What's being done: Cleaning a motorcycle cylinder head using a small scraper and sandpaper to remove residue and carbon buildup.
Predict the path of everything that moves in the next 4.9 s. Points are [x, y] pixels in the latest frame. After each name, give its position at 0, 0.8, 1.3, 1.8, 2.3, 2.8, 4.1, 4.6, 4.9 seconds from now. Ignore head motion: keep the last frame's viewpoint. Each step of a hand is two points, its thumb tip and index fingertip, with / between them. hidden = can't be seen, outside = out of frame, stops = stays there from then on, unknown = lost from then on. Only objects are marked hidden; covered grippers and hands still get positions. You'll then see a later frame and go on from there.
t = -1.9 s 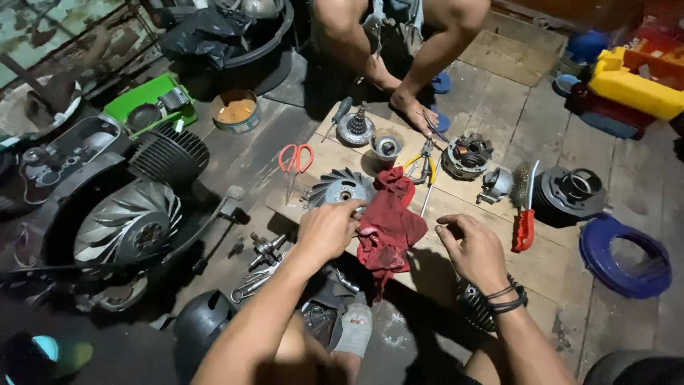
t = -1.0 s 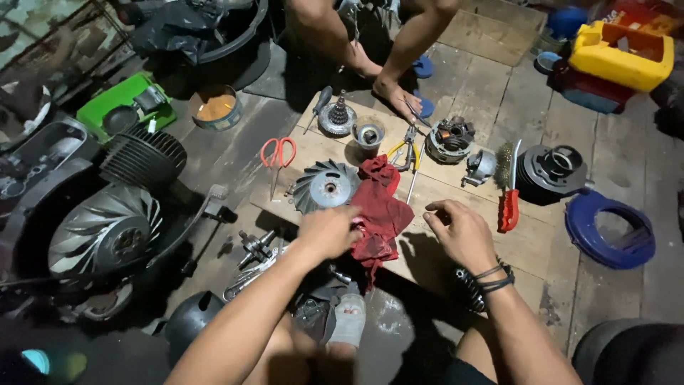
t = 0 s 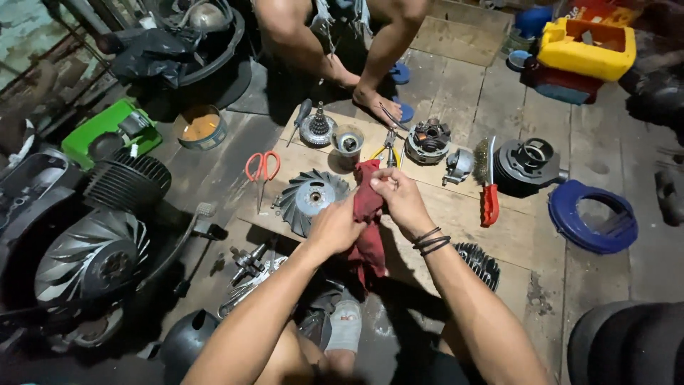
red rag: [369, 219] [328, 220] [344, 226] [352, 250] [352, 230] [407, 230] [395, 268] [379, 236] [351, 247]
left hand: [367, 223]/[363, 190] [297, 192]/[313, 174] [278, 185]/[287, 175] [342, 228]/[320, 171] [350, 210]/[347, 199] [380, 263]/[385, 234] [383, 258]/[393, 232] [359, 199]/[346, 171] [299, 182]/[313, 153]
right hand: [376, 179]/[376, 173] [360, 226]/[358, 188] [404, 189]/[397, 201] [374, 233]/[360, 226] [410, 196]/[408, 188] [394, 195]/[370, 184] [383, 221]/[401, 224] [364, 252]/[354, 247] [347, 263]/[346, 270]

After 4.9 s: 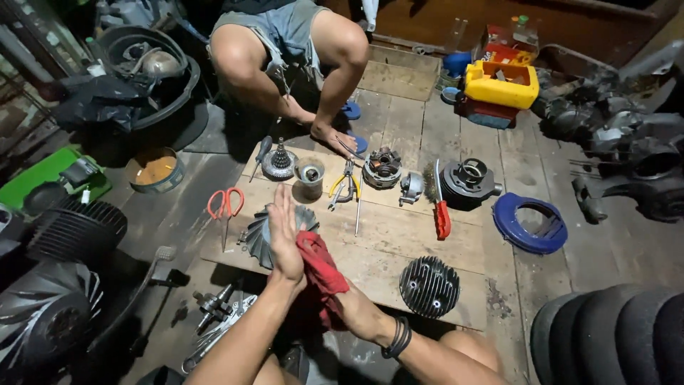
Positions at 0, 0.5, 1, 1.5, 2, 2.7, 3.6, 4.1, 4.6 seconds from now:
red rag: [322, 269] [357, 233] [329, 282] [336, 262] [327, 278] [293, 276] [315, 252] [312, 240] [312, 240]
left hand: [268, 210]/[278, 183] [361, 248]/[356, 221] [336, 242]/[326, 255] [320, 234]/[328, 230] [326, 231]/[328, 236] [293, 233]/[290, 223] [312, 247]/[310, 238] [378, 276]/[384, 250] [416, 282]/[410, 262]
right hand: [319, 285]/[319, 293] [378, 208]/[353, 188] [369, 218]/[368, 203] [381, 220]/[379, 208] [342, 222]/[331, 211] [427, 188]/[423, 190] [475, 265]/[474, 256] [470, 290]/[471, 277] [456, 275]/[464, 275]

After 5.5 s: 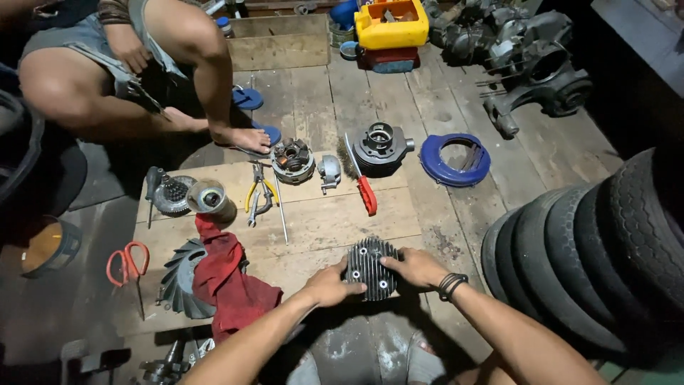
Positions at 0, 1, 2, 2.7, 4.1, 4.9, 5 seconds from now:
finned cylinder head: [372, 268] [365, 222] [327, 245] [256, 301] [343, 267] stops
left hand: [372, 293]/[350, 262] [365, 261]/[328, 221] [332, 260]/[298, 226] [262, 312]/[233, 284] [335, 260]/[317, 249] [328, 246]/[321, 238] [324, 233]/[320, 232]
right hand: [382, 259]/[398, 260] [388, 221]/[388, 195] [356, 232]/[356, 224] [374, 248]/[375, 248] [354, 248]/[360, 250] [384, 253]/[394, 253] [410, 239]/[414, 237]

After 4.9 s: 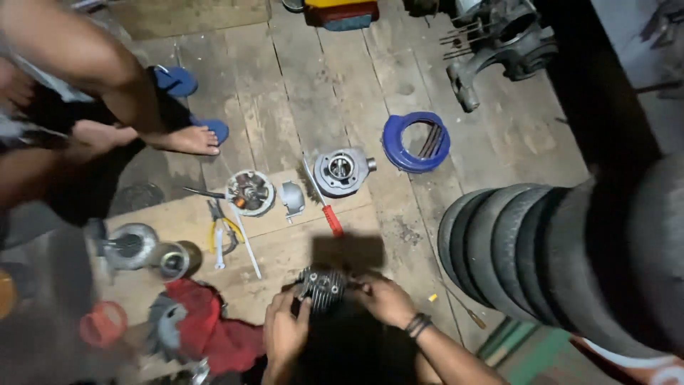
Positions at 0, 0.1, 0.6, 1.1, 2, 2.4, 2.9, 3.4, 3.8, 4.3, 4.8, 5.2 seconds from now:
long grey metal rod: hidden hidden hidden hidden [229, 52] [229, 52] [229, 52] [229, 52] [229, 52] [218, 33] [211, 21] [206, 22]
left hand: [307, 301]/[298, 287] [303, 314]/[298, 300] [364, 133]/[347, 129] outside outside/[220, 3] outside outside [234, 7]/[228, 4] [234, 6]/[229, 5] [233, 1]/[228, 4] [236, 10]/[229, 9] [235, 8]/[229, 9]
right hand: [357, 295]/[365, 287] [380, 302]/[382, 290] [500, 158]/[500, 164] outside outside outside outside outside outside outside outside outside

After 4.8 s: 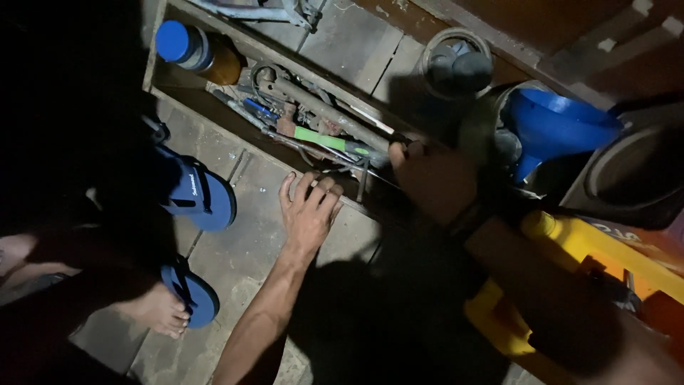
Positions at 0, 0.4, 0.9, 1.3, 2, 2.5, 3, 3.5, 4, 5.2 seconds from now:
long grey metal rod: [333, 117] [326, 113] [321, 130] [311, 154] [326, 147] stops
green-handled tool: [321, 140] [321, 140] [316, 146] [355, 172] stops
small scraper: hidden hidden hidden hidden hidden [345, 120] [337, 116] [393, 140] hidden hidden
right hand: [393, 154]/[409, 161] [370, 171]/[377, 141] [370, 182]/[371, 171] [370, 200]/[364, 184] [374, 208]/[378, 196] [347, 156]/[363, 123] [355, 153]/[364, 131] [407, 151]/[414, 134] [394, 175]/[408, 177] [385, 176]/[383, 179]

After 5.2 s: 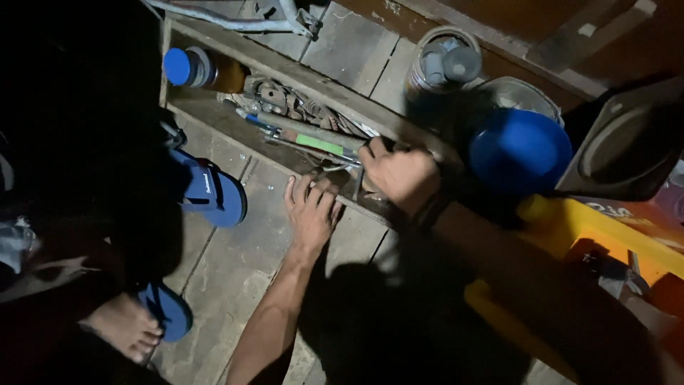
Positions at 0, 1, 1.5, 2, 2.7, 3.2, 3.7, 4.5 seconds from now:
green-handled tool: [320, 144] [320, 144] [320, 144] [320, 144] [355, 133] [350, 127] stops
brown sandpaper piece: hidden [387, 159] [390, 151] [397, 138] [398, 133] [411, 130] [400, 129] [401, 135]
left hand: [342, 199]/[334, 190] [344, 196]/[337, 186] [346, 191]/[341, 179] [331, 152]/[316, 154] [335, 151]/[331, 151] [333, 128]/[337, 134] [350, 149]/[342, 143] [282, 87]/[282, 96]
right hand: [374, 163]/[373, 166] [404, 158]/[409, 139] [398, 146]/[411, 139] [414, 132]/[421, 125] [412, 124]/[422, 119] [427, 126]/[436, 119] [415, 114]/[427, 118] [412, 112]/[415, 116]

